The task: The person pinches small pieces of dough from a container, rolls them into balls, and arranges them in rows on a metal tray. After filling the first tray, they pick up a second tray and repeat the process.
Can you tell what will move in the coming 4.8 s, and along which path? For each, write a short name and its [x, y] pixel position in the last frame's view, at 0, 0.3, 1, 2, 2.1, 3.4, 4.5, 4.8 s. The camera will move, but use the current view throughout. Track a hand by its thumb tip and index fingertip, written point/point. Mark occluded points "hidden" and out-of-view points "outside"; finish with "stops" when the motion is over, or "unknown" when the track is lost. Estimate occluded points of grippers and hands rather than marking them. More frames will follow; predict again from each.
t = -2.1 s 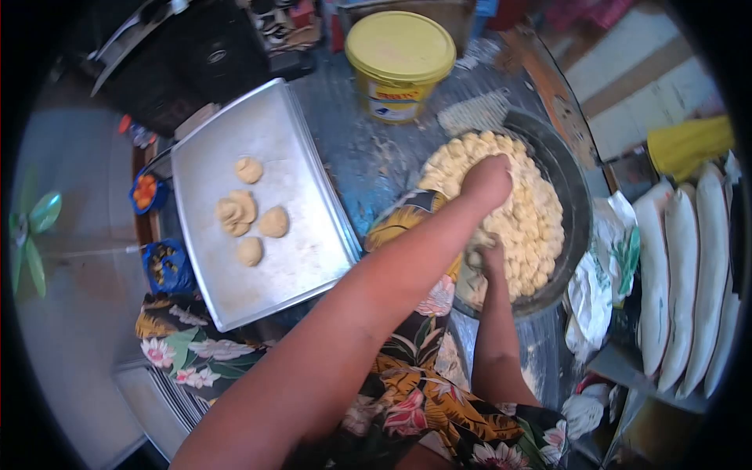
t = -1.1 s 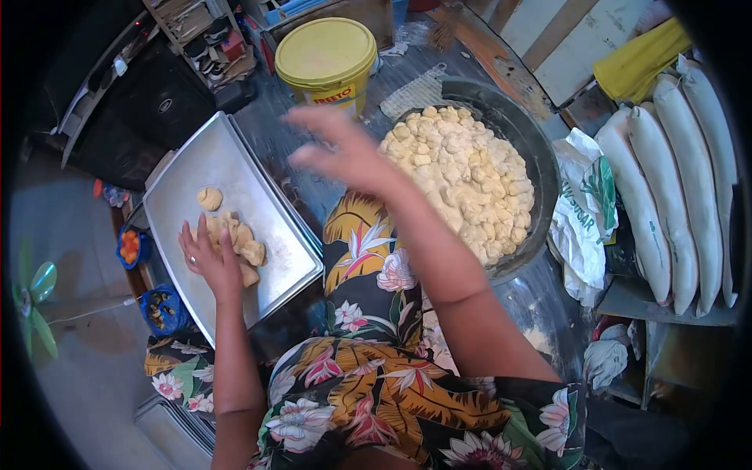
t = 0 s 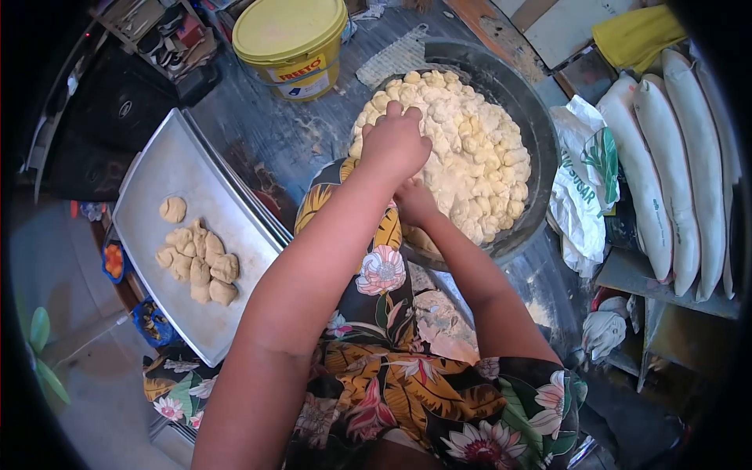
left hand: [427, 142]/[415, 120] [434, 147]/[422, 124] [429, 145]/[417, 122] [430, 145]/[418, 123] [429, 144]/[418, 123] [188, 226]/[166, 220] [202, 249]/[179, 226] [195, 263]/[172, 236]
right hand: [394, 204]/[398, 180] [406, 193]/[424, 166] [395, 207]/[391, 186] [390, 214]/[388, 198] [401, 207]/[401, 188] [438, 222]/[456, 198] [431, 234]/[428, 220] [472, 164]/[467, 152]

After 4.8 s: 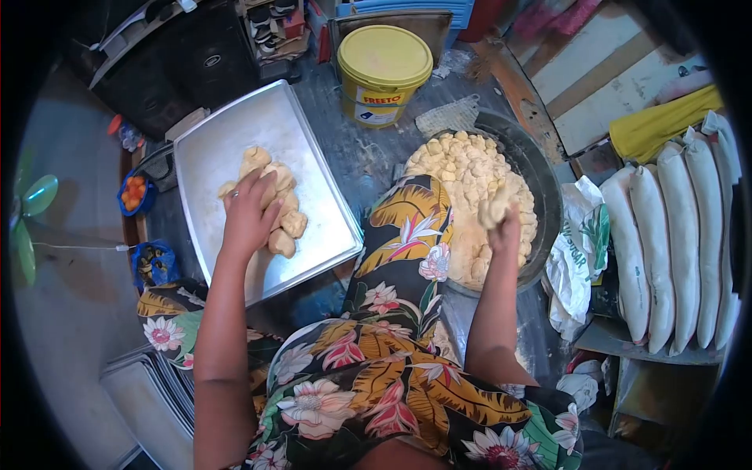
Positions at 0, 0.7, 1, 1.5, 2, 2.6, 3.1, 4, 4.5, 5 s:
dough ball: hidden [211, 189] [211, 170] [187, 148] [183, 144] [187, 149] stops
dough ball: hidden hidden [226, 186] [209, 140] [205, 137] stops
dough ball: hidden hidden hidden hidden hidden hidden [239, 149] [236, 108] stops
dough ball: hidden hidden hidden [226, 198] [226, 198] [226, 198] [226, 198] [226, 198] [206, 183] [198, 168]
left hand: [274, 203]/[267, 170] [208, 192]/[206, 177] [208, 173]/[203, 159] [192, 159]/[186, 153] [200, 151]/[193, 145] [213, 137]/[209, 128] [231, 132]/[233, 124] [203, 165]/[198, 151] [205, 184]/[202, 181] [200, 171]/[192, 164]
right hand: [501, 206]/[500, 197] [240, 190]/[230, 177] [235, 194]/[225, 184] [212, 148]/[205, 142] [237, 151]/[231, 139] [227, 122]/[226, 108] [249, 151]/[243, 145] [237, 166]/[227, 146] [214, 163]/[213, 145] [228, 165]/[231, 143]

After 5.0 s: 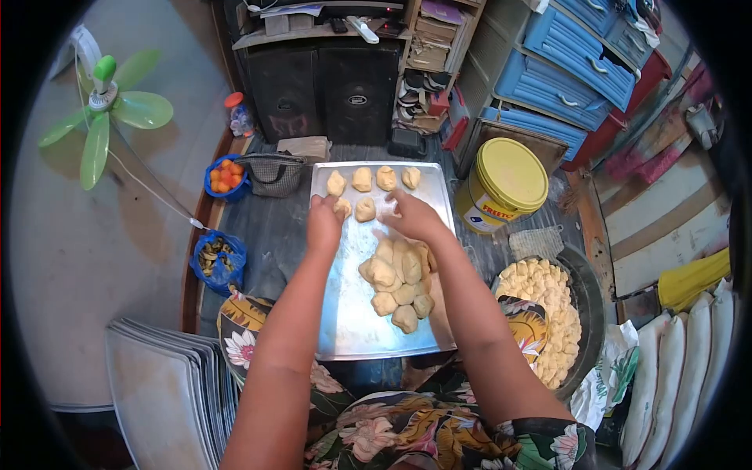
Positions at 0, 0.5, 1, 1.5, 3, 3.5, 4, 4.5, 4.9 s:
dough ball: hidden [400, 242] [393, 218] [394, 210] [395, 211] hidden hidden hidden [393, 210]
dough ball: hidden hidden hidden [419, 247] hidden [418, 206] stops
left hand: [343, 211]/[335, 200] [369, 219]/[371, 206] [370, 221]/[371, 208] [383, 226]/[384, 211] [340, 229]/[338, 205] [344, 228]/[338, 204] [345, 229]/[342, 208] [338, 223]/[338, 207] [357, 227]/[360, 211]
right hand: [382, 225]/[388, 205] [399, 248]/[400, 227] [392, 215]/[396, 192] [418, 252]/[415, 229] [400, 185]/[399, 167] [368, 187]/[366, 170] [338, 188]/[334, 176] [367, 214]/[360, 199] [398, 225]/[393, 201]

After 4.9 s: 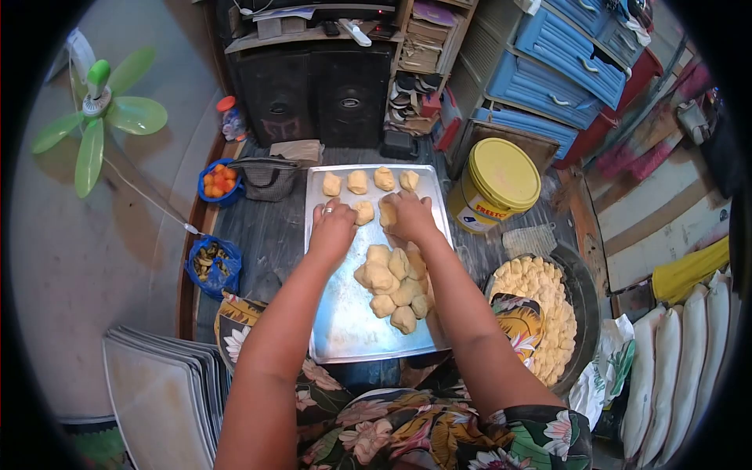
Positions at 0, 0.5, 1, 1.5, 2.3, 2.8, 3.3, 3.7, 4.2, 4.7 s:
dough ball: [377, 255] [377, 255] [377, 257] [349, 247] [344, 248] stops
dough ball: hidden hidden hidden [373, 273] [373, 251] stops
dough ball: hidden hidden [398, 263] [393, 259] [397, 245] stops
dough ball: hidden hidden hidden hidden hidden hidden [366, 280] [357, 301] [347, 295] [347, 295]
dough ball: hidden hidden hidden hidden hidden hidden hidden hidden [428, 308] [446, 276]
left hand: [353, 229]/[355, 214] [362, 230]/[360, 217] [373, 259]/[374, 249] [340, 250]/[341, 238] [368, 260]/[374, 243] [410, 284]/[414, 264] [401, 301]/[401, 285] [359, 305]/[352, 295] [386, 294]/[390, 285] [421, 286]/[421, 279]
right hand: [394, 227]/[388, 203] [414, 223]/[408, 203] [419, 222]/[414, 203] [391, 267]/[389, 247] [398, 249]/[400, 234] [425, 238]/[435, 228] [417, 287]/[424, 274] [414, 292]/[419, 277] [427, 295]/[434, 283] [443, 283]/[451, 267]

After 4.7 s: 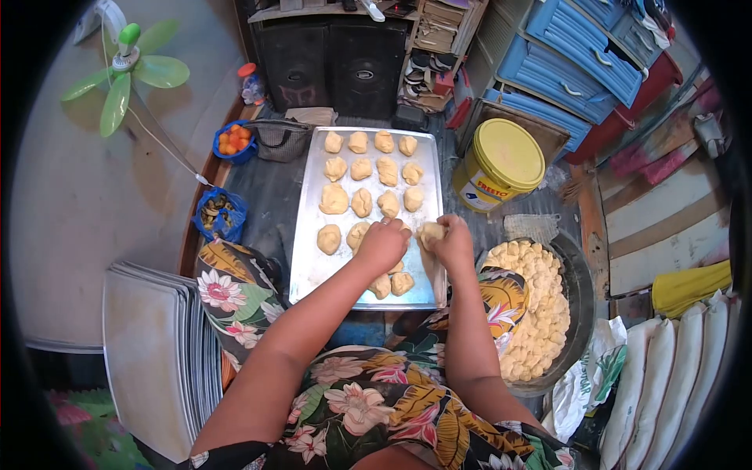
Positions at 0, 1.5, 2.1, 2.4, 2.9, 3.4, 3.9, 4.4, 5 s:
dough ball: [430, 234] [417, 239] [417, 239] [415, 239] stops
dough ball: [381, 286] [359, 276] stops
dough ball: [402, 282] [410, 284] [413, 274] [415, 274] [415, 274] [415, 274] [415, 274] hidden hidden
left hand: [404, 241]/[405, 234] [355, 284]/[362, 278] [364, 265]/[365, 249] [332, 248]/[328, 230] [358, 245]/[362, 231] [394, 244]/[387, 241] [343, 215]/[343, 203] [342, 276]/[341, 261] [349, 268]/[345, 242]
right hand: [427, 242]/[438, 227] [401, 292]/[409, 266] [411, 272]/[417, 267] [406, 251]/[404, 238] [411, 245]/[415, 230] [411, 243]/[416, 230] [414, 233]/[417, 219] [400, 260]/[400, 246] [393, 269]/[393, 256]

